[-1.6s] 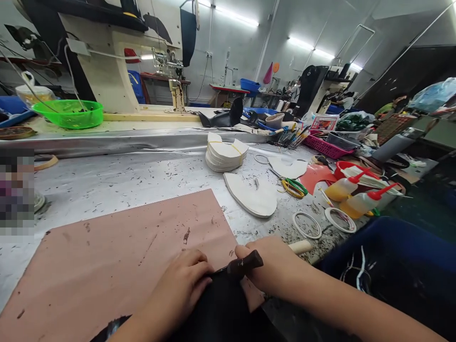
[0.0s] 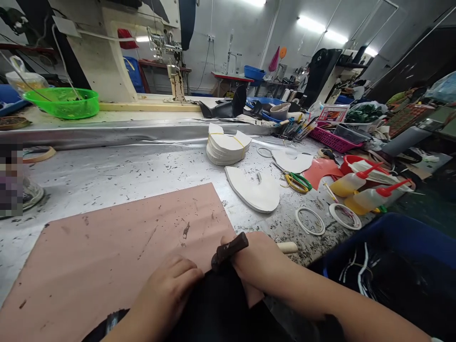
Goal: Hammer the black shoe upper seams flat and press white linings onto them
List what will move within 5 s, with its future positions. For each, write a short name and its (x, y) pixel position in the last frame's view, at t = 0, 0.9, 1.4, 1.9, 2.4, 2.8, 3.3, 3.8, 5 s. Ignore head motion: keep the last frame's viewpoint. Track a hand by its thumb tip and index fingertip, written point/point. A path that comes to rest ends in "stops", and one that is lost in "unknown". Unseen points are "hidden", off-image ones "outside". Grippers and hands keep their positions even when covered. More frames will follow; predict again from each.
hammer with wooden handle: (241, 248) (239, 256) (224, 275) (216, 267) (194, 283) (168, 309) (161, 313) (154, 321) (121, 325)
black shoe upper: (207, 312) (201, 318) (200, 325) (190, 333) outside outside outside outside outside
left hand: (195, 275)/(205, 281) (194, 285)/(205, 285) (189, 305)/(199, 301) (185, 329)/(197, 311) outside/(119, 331) outside outside outside outside
right hand: (234, 255)/(231, 259) (229, 260)/(223, 264) (222, 267)/(215, 275) (212, 266)/(209, 273) (197, 285)/(192, 296) (174, 307)/(163, 322) (161, 313)/(152, 327) (153, 312)/(143, 327) (118, 325)/(109, 341)

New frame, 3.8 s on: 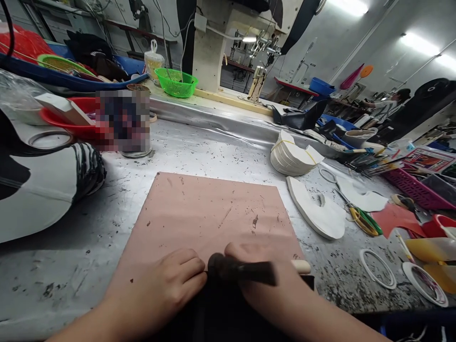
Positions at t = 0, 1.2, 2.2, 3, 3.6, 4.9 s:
hammer with wooden handle: (251, 271) (233, 260) (206, 261) (260, 268) (366, 269) (367, 265)
black shoe upper: (217, 312) (206, 314) (199, 325) (214, 321) hidden (230, 190)
white U-shaped lining: (318, 209) (318, 209) (318, 209) (318, 209) (318, 209) (312, 196)
left hand: (202, 278)/(210, 288) (176, 281)/(188, 293) (163, 324)/(182, 319) (167, 319)/(171, 331) unknown
right hand: (242, 265)/(234, 272) (225, 260)/(216, 268) (204, 267)/(199, 277) (239, 270)/(239, 282) (356, 256)/(351, 241) (321, 225)/(326, 218)

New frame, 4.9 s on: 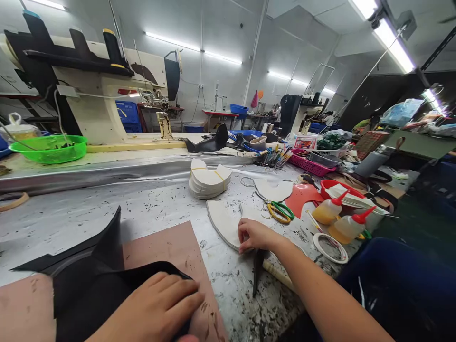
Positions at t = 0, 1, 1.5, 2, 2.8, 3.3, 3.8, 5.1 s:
black shoe upper: (100, 285) (102, 282) (102, 282) (102, 282) (102, 282) (104, 301) (116, 291) (102, 307)
white U-shaped lining: (228, 224) (232, 227) (237, 233) outside outside outside outside outside
left hand: (207, 334)/(217, 306) (247, 281)/(243, 246) (231, 228)/(240, 223) outside outside outside outside unknown
right hand: (240, 254)/(241, 245) (238, 219)/(240, 221) (242, 275)/(232, 265) outside outside outside/(164, 339) (186, 288)/(178, 282) outside

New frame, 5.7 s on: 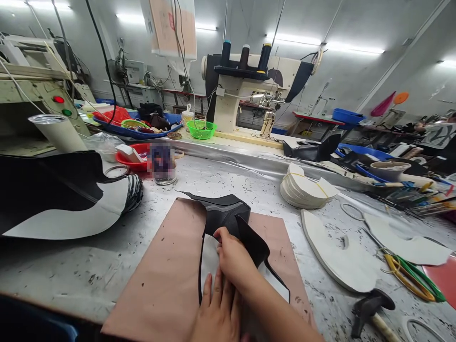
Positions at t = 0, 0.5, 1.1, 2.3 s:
black shoe upper: (232, 233) (231, 236) (230, 233) (232, 242)
white U-shaped lining: (224, 285) (235, 310) (230, 309) (241, 311)
left hand: (241, 330)/(241, 283) (213, 279)/(214, 251) (196, 254)/(204, 228) (218, 292)/(217, 242)
right hand: (224, 250)/(213, 238) (220, 252)/(213, 253) (212, 251)/(206, 239) outside/(246, 337)

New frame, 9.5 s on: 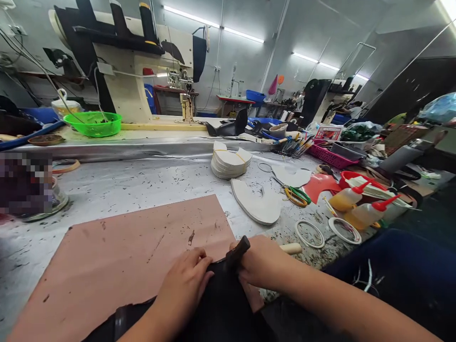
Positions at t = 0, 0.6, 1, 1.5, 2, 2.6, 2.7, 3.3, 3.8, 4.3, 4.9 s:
hammer with wooden handle: (248, 252) (247, 242) (248, 235) (245, 238) (238, 250) (237, 251) (239, 249) (218, 258) (238, 237) (181, 286) (182, 282)
black shoe upper: (210, 309) (209, 304) (211, 303) (209, 307) (199, 317) (198, 322) (198, 323) (199, 328) (167, 340) outside outside
left hand: (206, 269)/(212, 263) (203, 268)/(212, 270) (202, 272)/(212, 271) (201, 273)/(211, 271) (197, 268)/(206, 275) (193, 272)/(201, 279) (191, 272)/(201, 278) (178, 309)/(197, 295) (125, 313)/(137, 303) (107, 326)/(122, 340) (105, 334)/(121, 341)
right hand: (241, 261)/(238, 261) (241, 244)/(237, 246) (235, 243)/(232, 246) (231, 247)/(227, 249) (229, 252)/(228, 254) (226, 254)/(222, 258) (224, 253)/(221, 257) (216, 252)/(211, 261) (231, 257)/(225, 264) (166, 294)/(160, 304) (157, 292)/(151, 303)

